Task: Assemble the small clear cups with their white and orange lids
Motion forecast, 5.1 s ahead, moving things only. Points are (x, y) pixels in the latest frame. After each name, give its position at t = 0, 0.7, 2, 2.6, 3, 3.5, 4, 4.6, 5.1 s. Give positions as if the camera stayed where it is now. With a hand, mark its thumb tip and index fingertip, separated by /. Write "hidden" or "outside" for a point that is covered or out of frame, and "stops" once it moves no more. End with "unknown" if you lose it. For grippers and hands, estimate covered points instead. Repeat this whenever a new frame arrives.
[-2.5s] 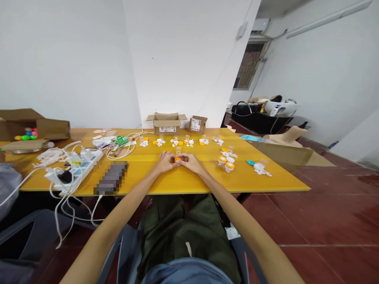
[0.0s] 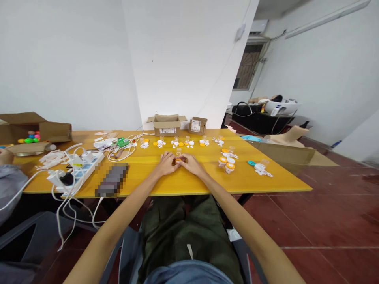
small white plastic piece: hidden hidden (172, 160) (172, 160) (172, 160) (172, 160) (171, 156) (174, 151) (174, 153)
left hand: (179, 165)/(177, 163) (169, 157)/(172, 155) (165, 159)/(170, 158) (166, 158)/(170, 159) (168, 158)/(169, 159) (168, 156)/(166, 155) (167, 152)/(166, 151) (172, 154)/(171, 153) (175, 156)/(173, 155)
right hand: (175, 162)/(175, 162) (174, 162)/(174, 160) (178, 157)/(176, 158) (177, 163)/(174, 159) (180, 161)/(178, 158) (171, 161)/(167, 160) (171, 158)/(167, 161) (174, 152)/(172, 153) (174, 152)/(172, 153)

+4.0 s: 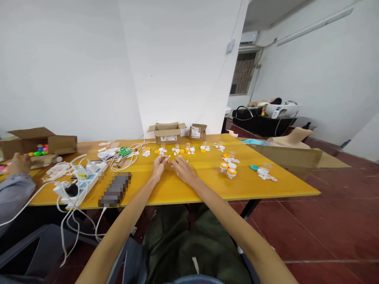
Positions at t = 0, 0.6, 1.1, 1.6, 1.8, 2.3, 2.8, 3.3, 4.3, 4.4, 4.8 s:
white plastic lid insert: (168, 157) (172, 159) stops
left hand: (169, 159)/(167, 158) (174, 161)/(173, 160) (177, 163)/(175, 162) (177, 162)/(175, 163) (177, 161)/(175, 163) (176, 161)/(175, 163) (175, 162)/(175, 164) (176, 162)/(176, 163) (178, 163)/(175, 164) (177, 163)/(175, 164) (176, 160)/(174, 161)
right hand: (173, 166)/(169, 168) (175, 159)/(173, 160) stops

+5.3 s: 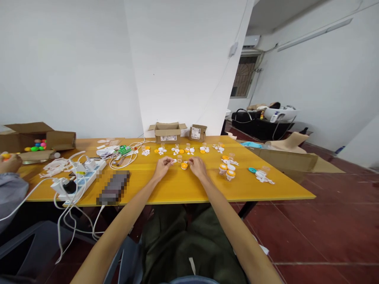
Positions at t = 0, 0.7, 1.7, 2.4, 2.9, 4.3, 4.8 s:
right hand: (188, 162)/(186, 162) (185, 163)/(180, 163) (181, 157)/(179, 159) (175, 161)/(174, 161) stops

